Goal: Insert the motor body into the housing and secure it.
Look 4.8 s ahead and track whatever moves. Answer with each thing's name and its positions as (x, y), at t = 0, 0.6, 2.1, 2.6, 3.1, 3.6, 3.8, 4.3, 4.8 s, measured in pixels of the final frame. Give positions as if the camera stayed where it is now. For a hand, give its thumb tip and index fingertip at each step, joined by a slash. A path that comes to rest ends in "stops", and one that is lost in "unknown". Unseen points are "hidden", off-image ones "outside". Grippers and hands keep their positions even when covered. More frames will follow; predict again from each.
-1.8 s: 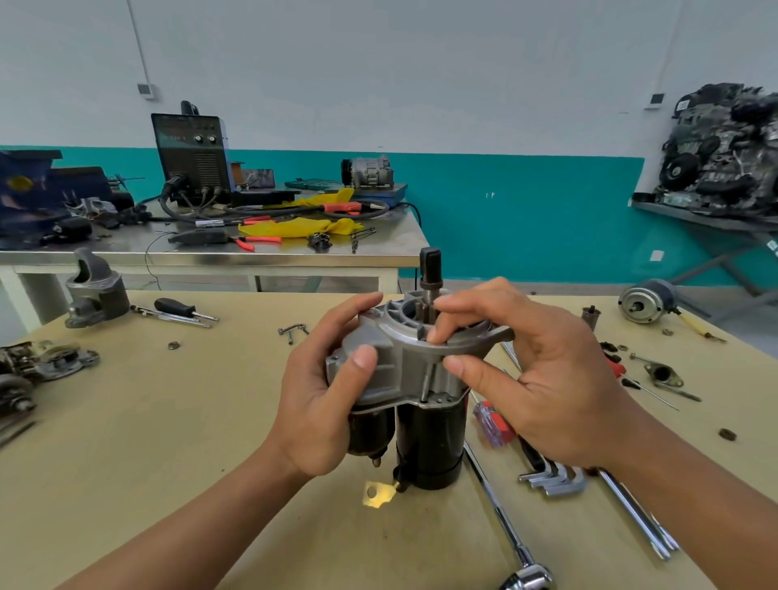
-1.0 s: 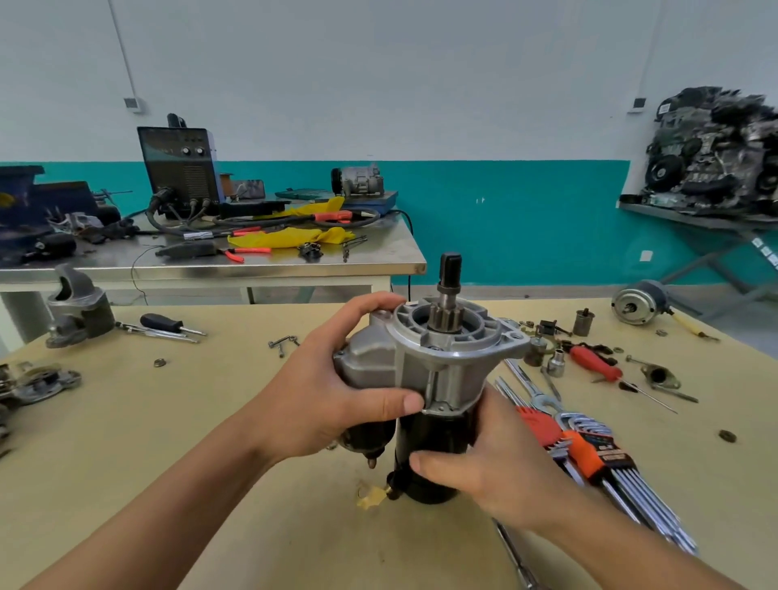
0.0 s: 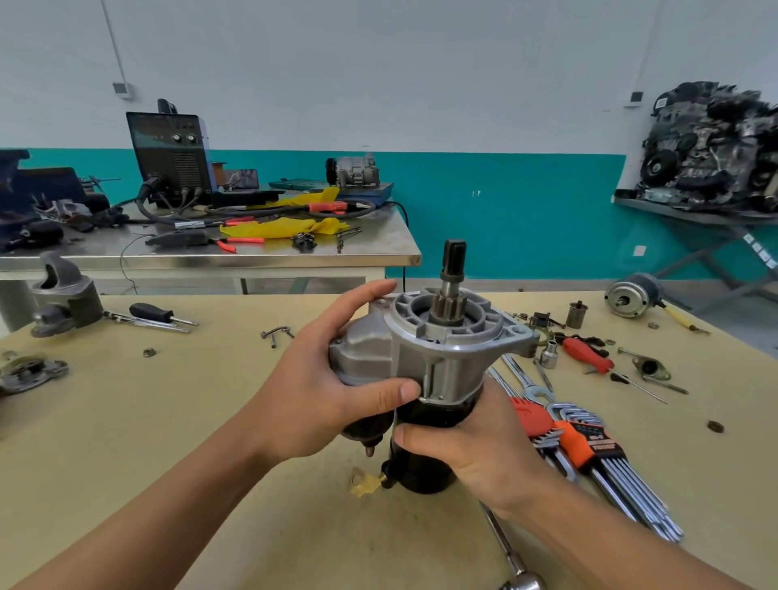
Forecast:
starter motor with silver housing and black body: (416, 380) (418, 376) (434, 383) (433, 375) (426, 380) stops
larger silver hex key: hidden hidden hidden (540, 464) (544, 482) (548, 502) (550, 510) (536, 537) (541, 564)
hex key set in red holder: (532, 420) (532, 420) (518, 423) (523, 421) (536, 429) (544, 434) (546, 433) (553, 446) (564, 451)
left hand: (413, 391)/(396, 280) (416, 395)/(386, 289) (432, 406)/(397, 283) (428, 397)/(395, 284) stops
right hand: (398, 435)/(392, 371) (397, 439)/(393, 371) (502, 473)/(544, 474) (529, 491)/(577, 507) (525, 501)/(553, 520) (534, 496)/(553, 519) (539, 498)/(530, 511) (532, 503)/(540, 534) (529, 528)/(552, 555)

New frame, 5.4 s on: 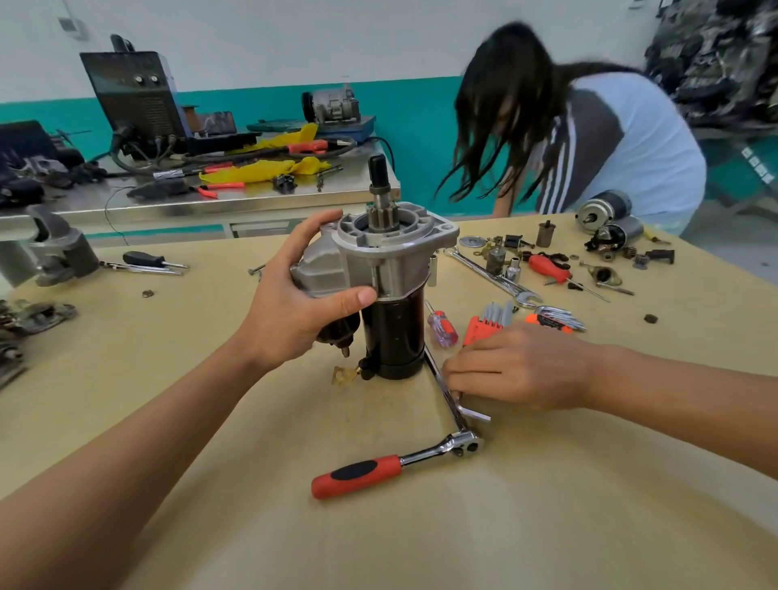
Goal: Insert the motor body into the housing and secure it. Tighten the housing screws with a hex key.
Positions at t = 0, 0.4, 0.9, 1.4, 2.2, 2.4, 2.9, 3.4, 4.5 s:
starter motor with silver housing and black body: (379, 286) (382, 288) (371, 254) (369, 248) (350, 278) (334, 279) (304, 334) (307, 337) (318, 311)
larger silver hex key: (470, 412) (472, 320) (407, 93) (392, 151) (467, 246) (389, 242) (330, 268) (335, 272) (354, 323)
hex key set in red holder: (483, 331) (483, 331) (483, 331) (483, 331) (483, 331) (483, 331) (483, 331) (483, 331) (487, 363)
left hand: (372, 293)/(342, 208) (372, 295)/(342, 211) (376, 292)/(345, 208) (378, 294)/(348, 209) (353, 307)/(313, 228) (339, 305)/(298, 243) (297, 311)/(305, 319) (271, 298)/(238, 372) (479, 361)/(492, 360)
right hand: (468, 374)/(452, 374) (442, 339)/(442, 361) (377, 43)/(381, 116) (363, 121)/(374, 170) (454, 255)/(447, 303) (376, 255)/(373, 302) (327, 282)/(339, 319) (332, 288)/(342, 316) (477, 325)/(468, 343)

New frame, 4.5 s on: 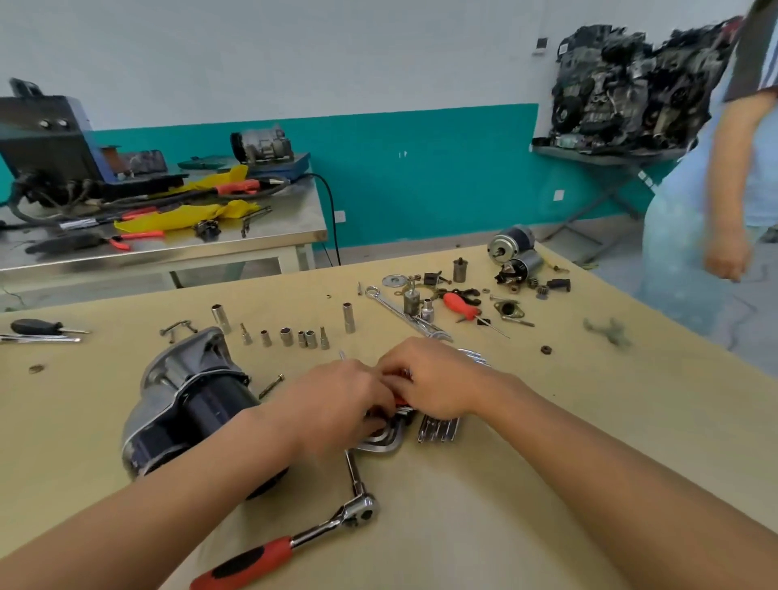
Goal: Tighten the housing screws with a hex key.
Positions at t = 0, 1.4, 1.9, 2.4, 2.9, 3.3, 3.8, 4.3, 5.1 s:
starter motor with silver housing and black body: (201, 401) (201, 401) (201, 401) (201, 401) (201, 401) (156, 410) (152, 397) (143, 370) (157, 377)
thinner silver hex key: hidden hidden hidden (363, 420) (288, 267) (240, 368) (262, 347) (277, 354) (166, 223)
hex key set in red holder: (391, 416) (395, 429) (388, 398) (388, 394) (377, 393) stops
left hand: (382, 416)/(397, 411) (402, 425)/(389, 419) (376, 451)/(370, 442) (361, 404)/(358, 402) (243, 273)/(229, 278) (199, 449)/(184, 442) (188, 421)/(170, 397) (122, 341)/(132, 323) (153, 334)/(175, 298)
right hand: (384, 377)/(376, 395) (398, 382)/(378, 393) (380, 369)/(371, 382) (381, 365)/(369, 371) (275, 284)/(280, 318) (182, 409)/(237, 414) (180, 410)/(228, 374) (197, 417)/(241, 341) (123, 166)/(90, 187)

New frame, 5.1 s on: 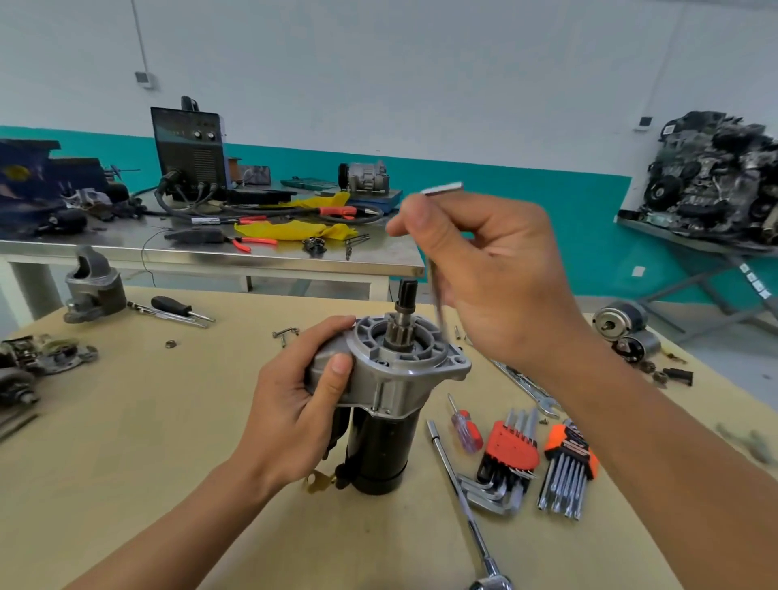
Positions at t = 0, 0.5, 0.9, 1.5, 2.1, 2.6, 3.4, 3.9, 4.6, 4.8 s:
starter motor with silver housing and black body: (383, 399) (385, 401) (388, 403) (386, 404) (371, 406) (369, 416) (361, 424) (371, 418) (367, 410) (367, 406)
thinner silver hex key: (432, 262) (404, 293) (408, 294) (400, 303) (397, 298) (410, 293) (457, 395) (425, 410) (437, 391) (445, 392)
left hand: (343, 349)/(357, 317) (351, 349)/(363, 316) (352, 351)/(362, 318) (351, 350)/(361, 316) (382, 405)/(356, 306) (377, 424)/(377, 345) (356, 427)/(355, 356) (362, 429)/(357, 366) (343, 394)/(355, 352) (332, 372)/(354, 349)
right hand: (410, 206)/(385, 221) (402, 243)/(393, 273) (409, 255)/(396, 279) (386, 273)/(385, 276) (380, 278)/(387, 291) (397, 287)/(395, 301) (385, 455)/(394, 379) (356, 442)/(367, 386) (365, 432)/(366, 398) (405, 439)/(363, 388)

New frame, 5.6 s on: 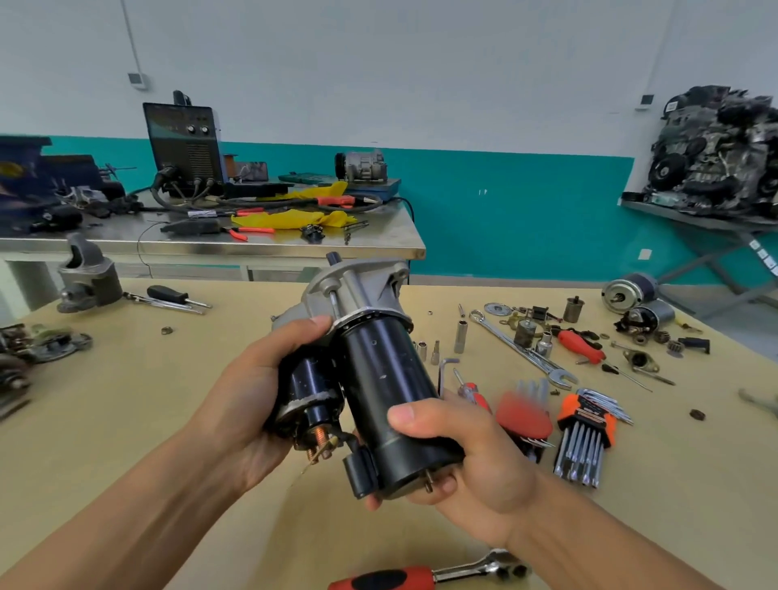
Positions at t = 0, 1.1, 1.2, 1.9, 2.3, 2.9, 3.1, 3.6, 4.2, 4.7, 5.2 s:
starter motor with silver housing and black body: (362, 371) (376, 385) (373, 384) (368, 390) (370, 392) (369, 397) (369, 396) (375, 393) stops
thinner silver hex key: (441, 375) (448, 379) (446, 379) (504, 350) (515, 169) (381, 263) (372, 260) (394, 255) (395, 260) (398, 269) (389, 268)
left hand: (336, 328)/(347, 336) (354, 370)/(366, 331) (352, 372)/(361, 332) (353, 387)/(354, 335) (329, 355)/(343, 347) (323, 358)/(339, 357) (323, 358)/(337, 356) (333, 359)/(344, 352) (337, 354)/(342, 349) (338, 354)/(346, 331) (337, 355)/(346, 332)
right hand: (373, 427)/(349, 416) (366, 468)/(354, 410) (359, 463)/(355, 413) (439, 393)/(420, 335) (501, 119)/(457, 193) (339, 229)/(367, 297) (346, 261)/(359, 305) (357, 281)/(381, 298) (350, 259)/(378, 272) (345, 237)/(375, 270) (362, 241)/(361, 263)

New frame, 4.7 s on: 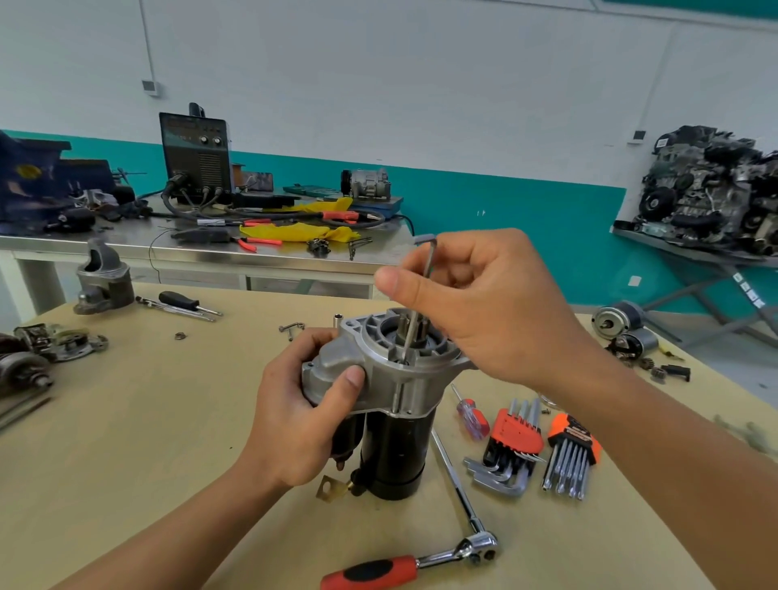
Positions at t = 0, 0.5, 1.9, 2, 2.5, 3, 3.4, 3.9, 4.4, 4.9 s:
starter motor with silver housing and black body: (389, 404) (389, 405) (367, 376) (371, 380) (376, 388) (403, 391) (403, 388) (398, 390) (401, 390) (393, 392)
thinner silver hex key: (419, 298) (411, 297) hidden hidden hidden (438, 202) (414, 232) (396, 247) (407, 271) (406, 274)
long thin housing screw: hidden hidden hidden hidden hidden (408, 260) (412, 298) (401, 305) hidden hidden
left hand: (359, 367)/(363, 347) (358, 368)/(363, 348) (333, 329)/(358, 328) (337, 329)/(361, 329) (347, 332)/(369, 336) (396, 373)/(385, 336) (401, 378)/(386, 338) (388, 381)/(380, 339) (384, 382)/(394, 323) (378, 385)/(392, 336)
right hand: (378, 270)/(399, 297) (390, 273)/(388, 291) (462, 320)/(458, 315) (465, 322)/(461, 317) (470, 328)/(472, 329) (423, 258)/(427, 253) (406, 284)/(407, 278) (389, 302)/(396, 291) (375, 309)/(392, 313) (381, 304)/(393, 315)

